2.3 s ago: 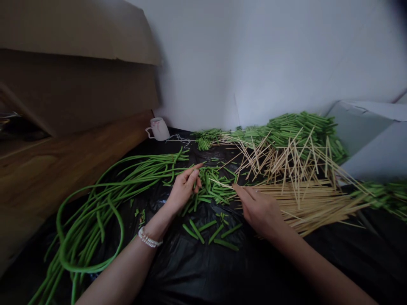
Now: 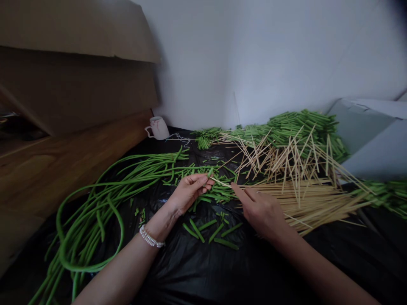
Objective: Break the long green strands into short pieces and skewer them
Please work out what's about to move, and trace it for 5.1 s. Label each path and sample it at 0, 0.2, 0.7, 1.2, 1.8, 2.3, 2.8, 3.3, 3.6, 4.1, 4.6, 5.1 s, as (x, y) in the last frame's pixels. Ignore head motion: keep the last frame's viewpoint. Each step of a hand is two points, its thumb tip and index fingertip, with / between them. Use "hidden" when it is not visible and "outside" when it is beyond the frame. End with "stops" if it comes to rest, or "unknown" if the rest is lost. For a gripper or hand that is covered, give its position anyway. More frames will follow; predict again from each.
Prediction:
short green stem piece: (209, 175) (210, 174) (210, 176) (212, 178) (220, 189) (224, 189) (231, 185) (231, 186) (230, 187) stops
left hand: (210, 179)/(213, 177) (210, 179)/(212, 177) (211, 180)/(213, 179) (212, 181)/(215, 182) (219, 189)/(221, 192) (222, 190)/(224, 196) (220, 196)/(224, 195) (204, 174)/(206, 174) (205, 175)/(206, 174) stops
right hand: (248, 199)/(233, 185) (248, 199)/(233, 185) (246, 200)/(231, 187) (243, 201)/(231, 191) (236, 199)/(227, 195) (238, 198)/(229, 193) (244, 195)/(235, 188) (244, 197)/(233, 187) (244, 198)/(233, 187) (243, 197)/(232, 188) stops

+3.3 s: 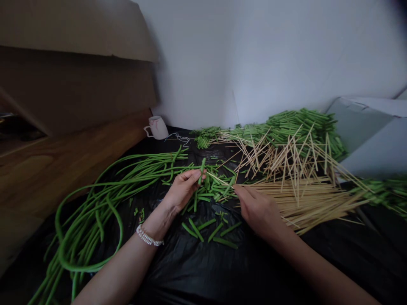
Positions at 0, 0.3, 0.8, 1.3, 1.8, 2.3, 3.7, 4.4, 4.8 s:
short green stem piece: (202, 171) (203, 171) (205, 172) (205, 173) (206, 173) (206, 174) (226, 181) (223, 184) (223, 186)
left hand: (203, 174)/(204, 173) (204, 174)/(205, 174) (204, 175)/(205, 175) (205, 176)/(204, 174) (206, 176)/(207, 176) (207, 178)/(206, 178) (207, 184)/(207, 184) (204, 176)/(205, 174) (205, 178)/(205, 177)

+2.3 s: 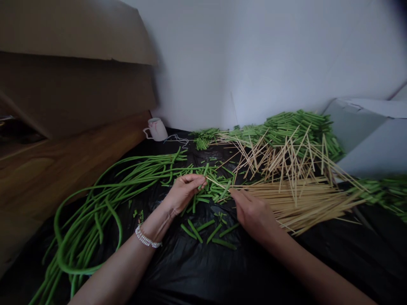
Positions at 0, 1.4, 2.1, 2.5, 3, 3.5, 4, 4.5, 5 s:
short green stem piece: (205, 175) (225, 182) (222, 185) (221, 187) (219, 190) (223, 183) (224, 184) (222, 186) (222, 187)
short green stem piece: hidden hidden (202, 174) (203, 176) (216, 188) (221, 182) (221, 183) (219, 185) (219, 186)
left hand: (206, 180)/(205, 179) (206, 185)/(205, 185) (202, 177)/(203, 176) (204, 180)/(204, 178) (216, 190)/(215, 189) (209, 191)/(200, 195) (209, 201)/(206, 202) (202, 178)/(203, 176) (202, 179)/(202, 176)

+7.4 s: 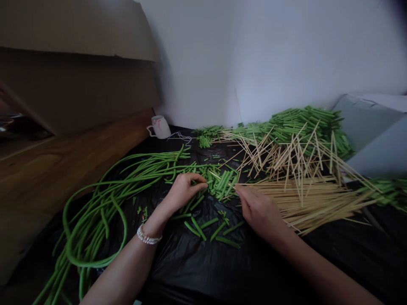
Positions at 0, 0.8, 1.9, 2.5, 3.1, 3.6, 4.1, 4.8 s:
short green stem piece: hidden (206, 175) (208, 176) (215, 184) (221, 178) (220, 179) (217, 182) (216, 184)
left hand: (208, 185)/(207, 185) (206, 177)/(204, 173) (207, 178)/(206, 177) (215, 186)/(212, 186) (203, 180)/(199, 183) (205, 176)/(203, 176) (206, 176)/(206, 174) (209, 179)/(208, 178)
right hand: (242, 195)/(233, 187) (240, 198)/(230, 191) (241, 199)/(230, 192) (238, 201)/(228, 194) (242, 194)/(234, 187) (241, 195)/(233, 188) (240, 198)/(230, 190) (240, 200)/(229, 193)

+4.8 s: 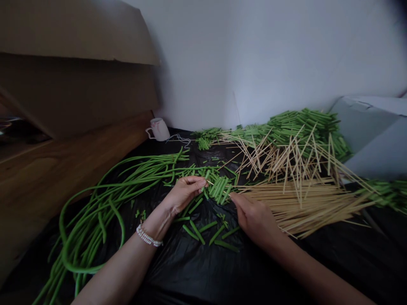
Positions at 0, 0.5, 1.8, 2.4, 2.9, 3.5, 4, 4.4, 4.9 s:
short green stem piece: (226, 194) (226, 195) (227, 190) (231, 187) (231, 187) (229, 190) (229, 189) (228, 191) (227, 192)
short green stem piece: (206, 180) (208, 181) (213, 181) (216, 178) (216, 179) (215, 181) (215, 180) (214, 182) (213, 183)
left hand: (208, 182)/(207, 181) (209, 184)/(207, 183) (212, 183)/(211, 186) (200, 187)/(207, 185) (203, 186)/(205, 186) (205, 178)/(207, 176) stops
right hand: (238, 202)/(228, 196) (237, 203)/(227, 197) (240, 199)/(229, 191) (241, 196)/(233, 189) (240, 197)/(232, 189) (239, 198)/(231, 192) (240, 198)/(231, 191) (239, 199)/(230, 192) (239, 201)/(229, 194)

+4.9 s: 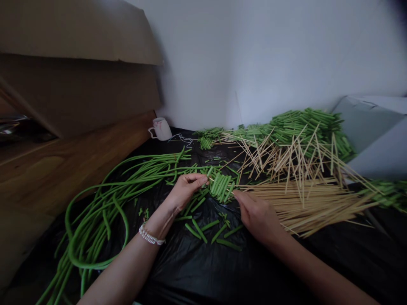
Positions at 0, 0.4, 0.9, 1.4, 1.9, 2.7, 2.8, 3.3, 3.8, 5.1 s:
thin bamboo skewer: (224, 186) (223, 188) (224, 188) (223, 189) (225, 184) (223, 166) (224, 166) (229, 164) (311, 144) (316, 141)
short green stem piece: (230, 191) (229, 193) (229, 192) (227, 192) (218, 181) (199, 164) (201, 164) (204, 164) (314, 122) (317, 123)
short green stem piece: (226, 188) (225, 189) (226, 190) (223, 189) (214, 179) (194, 163) (195, 163) (198, 162) (315, 117) (317, 119)
short green stem piece: (223, 186) (223, 188) (223, 188) (221, 187) (212, 178) (191, 162) (192, 162) (195, 162) (316, 114) (317, 116)
short green stem piece: (221, 185) (220, 186) (221, 186) (219, 185) (210, 176) (190, 160) (190, 161) (193, 161) (319, 110) (321, 112)
short green stem piece: (218, 184) (218, 185) (218, 185) (217, 183) (207, 175) (187, 160) (188, 160) (191, 160) (320, 106) (321, 109)
short green stem piece: (216, 182) (215, 183) (216, 184) (215, 182) (205, 173) (185, 159) (185, 159) (187, 160) (320, 103) (321, 106)
short green stem piece: (209, 176) (210, 177) (211, 179) (212, 179) (202, 172) (183, 157) (183, 157) (185, 158) (320, 100) (321, 103)
left hand: (209, 179)/(209, 180) (209, 181)/(209, 182) (211, 182)/(210, 183) (213, 183)/(211, 183) (211, 181)/(209, 182) (191, 165)/(190, 163) (192, 165)/(191, 163) (196, 171)/(195, 168) (201, 174)/(205, 171) (204, 175)/(208, 175)
right hand: (241, 200)/(231, 193) (241, 201)/(231, 197) (241, 201)/(231, 196) (238, 200)/(229, 196) (246, 197)/(234, 186) (269, 179)/(260, 174) (269, 177)/(262, 177) (272, 174)/(268, 176) (307, 152)/(301, 159) (272, 193)/(265, 195)

